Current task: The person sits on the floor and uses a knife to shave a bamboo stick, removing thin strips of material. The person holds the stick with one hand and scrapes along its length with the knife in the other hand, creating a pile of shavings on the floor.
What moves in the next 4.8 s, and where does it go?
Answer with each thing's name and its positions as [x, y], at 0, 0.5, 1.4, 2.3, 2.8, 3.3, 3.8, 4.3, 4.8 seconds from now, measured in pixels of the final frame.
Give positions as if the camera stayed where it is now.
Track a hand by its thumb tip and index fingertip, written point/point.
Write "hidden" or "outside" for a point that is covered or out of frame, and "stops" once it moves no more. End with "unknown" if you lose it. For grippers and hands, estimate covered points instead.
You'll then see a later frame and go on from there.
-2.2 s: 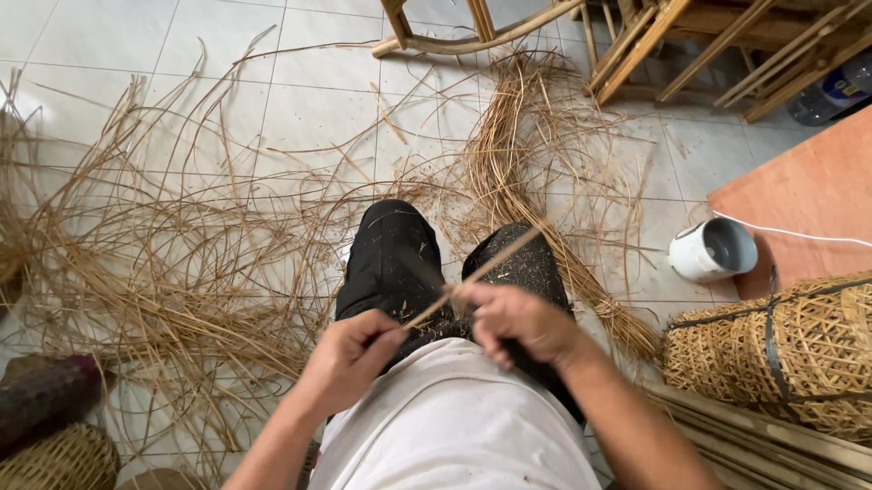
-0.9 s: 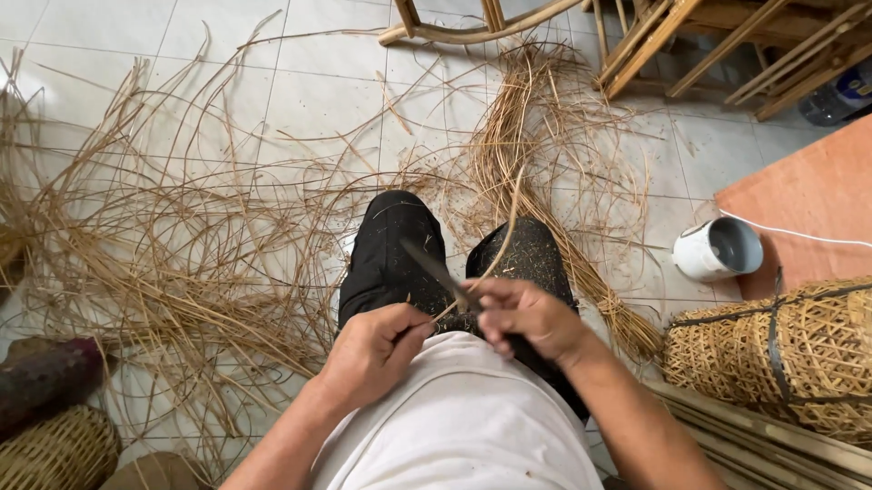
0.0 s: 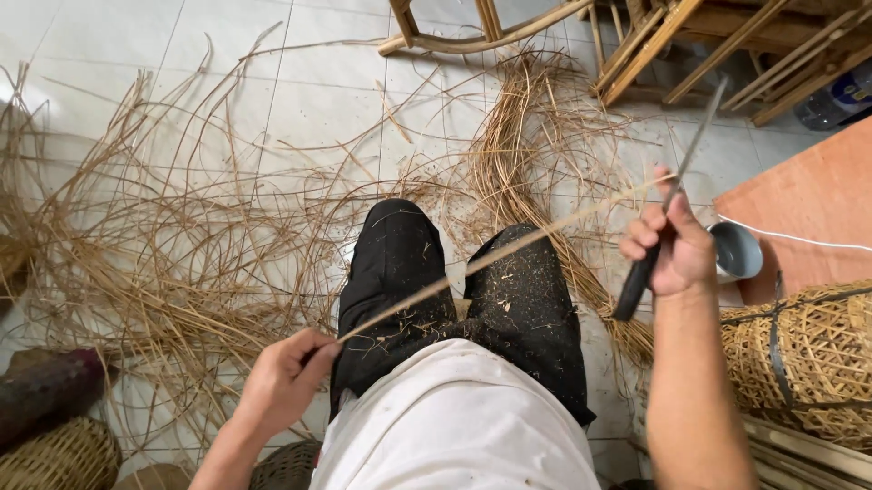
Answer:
black-handled knife: [669, 204] [531, 288] [492, 311] [522, 297] [513, 299] [463, 311] [481, 303] [504, 297] [599, 211]
thin bamboo strip: [497, 255] [493, 281] [455, 260] [499, 270] [495, 266] [491, 272] [442, 272] [493, 253] [484, 274]
left hand: [334, 350]/[337, 360] [417, 326]/[424, 321] [399, 326]/[399, 329] [424, 327]/[424, 323] [415, 339]/[410, 340] [428, 333]/[425, 340] [384, 330]/[386, 336] [405, 327]/[409, 324] [359, 349]/[357, 358]
right hand: [676, 197]/[659, 177] [527, 289]/[501, 260] [497, 324]/[465, 291] [513, 293]/[494, 262] [502, 298]/[474, 273] [475, 329]/[445, 302] [497, 322]/[465, 285] [495, 294]/[470, 265] [602, 217]/[586, 188]

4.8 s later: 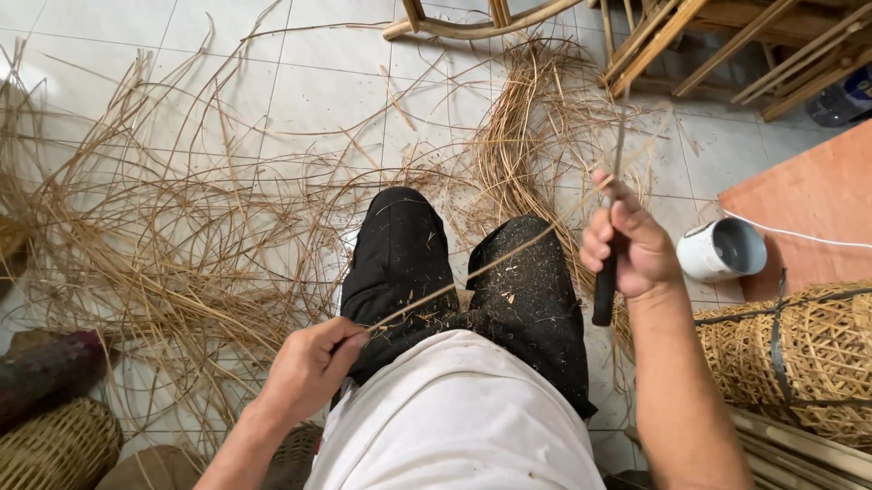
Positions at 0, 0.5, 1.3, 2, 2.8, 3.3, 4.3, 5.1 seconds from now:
black-handled knife: [610, 204] [602, 220] [493, 296] [463, 314] [499, 276] [485, 270] [498, 337] [568, 298]
thin bamboo strip: [490, 265] [481, 264] [499, 221] [500, 252] [474, 262] [484, 244] [455, 282] [521, 302]
left hand: [362, 338]/[360, 348] [375, 338]/[377, 339] [411, 317]/[411, 325] [423, 334]/[425, 339] [407, 323]/[416, 322] [414, 335]/[413, 344] [448, 297]/[463, 261] [481, 324]/[476, 323]
right hand: [613, 210]/[597, 180] [593, 214]/[588, 186] [484, 296]/[454, 265] [475, 331]/[445, 308] [500, 283]/[475, 250] [490, 284]/[467, 255] [510, 363]/[498, 357] [568, 321]/[560, 270]

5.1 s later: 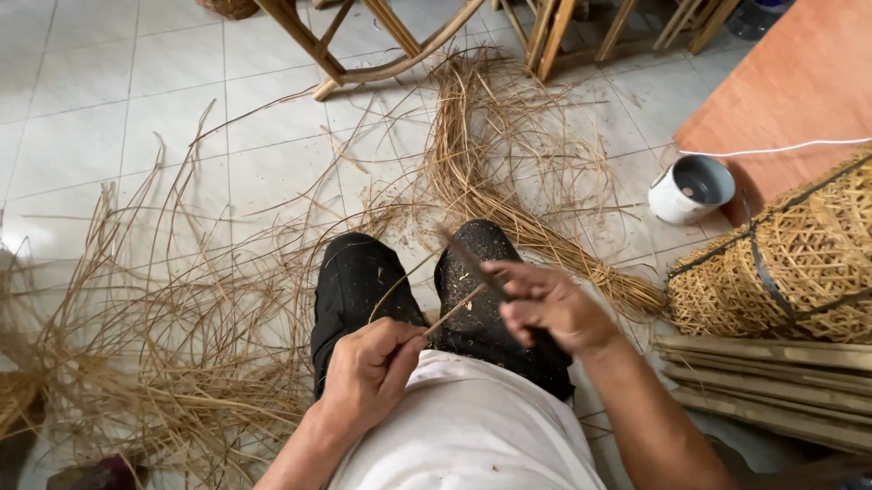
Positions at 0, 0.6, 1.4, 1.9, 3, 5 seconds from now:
black-handled knife: [500, 290] [510, 289] [481, 284] [469, 299] [435, 336] [489, 244]
thin bamboo strip: [456, 308] [452, 294] [443, 299] [444, 303] [420, 314] [348, 342]
left hand: [421, 340]/[420, 341] [412, 333]/[413, 337] [410, 336]/[408, 343] [429, 325]/[440, 322] [443, 332]/[431, 338] [241, 279]/[181, 317]
right hand: [507, 312]/[486, 267] [497, 282]/[475, 254] [486, 306]/[471, 255] [475, 321]/[453, 282] [442, 345]/[414, 302] [493, 271]/[484, 255]

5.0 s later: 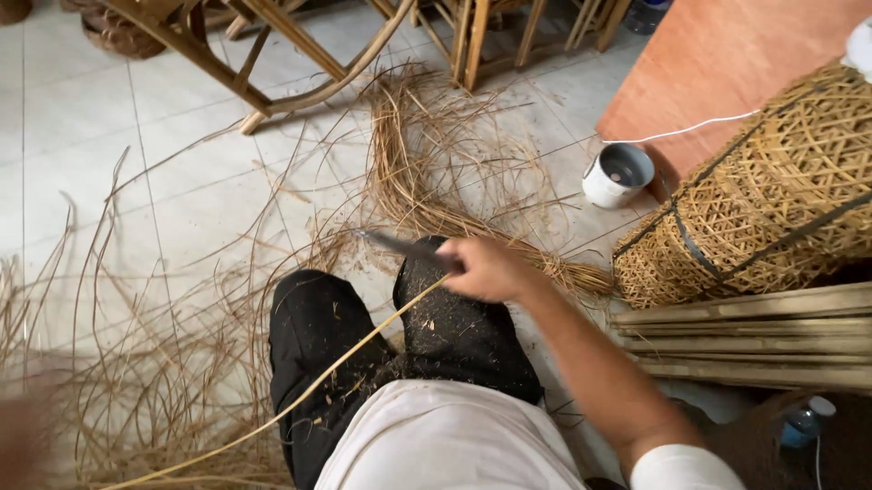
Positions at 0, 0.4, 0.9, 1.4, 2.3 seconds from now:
black-handled knife: [443, 260] [469, 283] [542, 228] [456, 304] [544, 288]
thin bamboo strip: [313, 387] [377, 316] [425, 185] [339, 292] [420, 281]
left hand: [184, 342]/[119, 395] [303, 347]/[312, 330] [220, 299]/[213, 258] [420, 345]/[415, 300] [539, 374]/[554, 345]
right hand: [452, 287]/[441, 271] [475, 302]/[461, 295] [518, 253]/[509, 251] [448, 335]/[449, 332] [553, 280]/[489, 260]

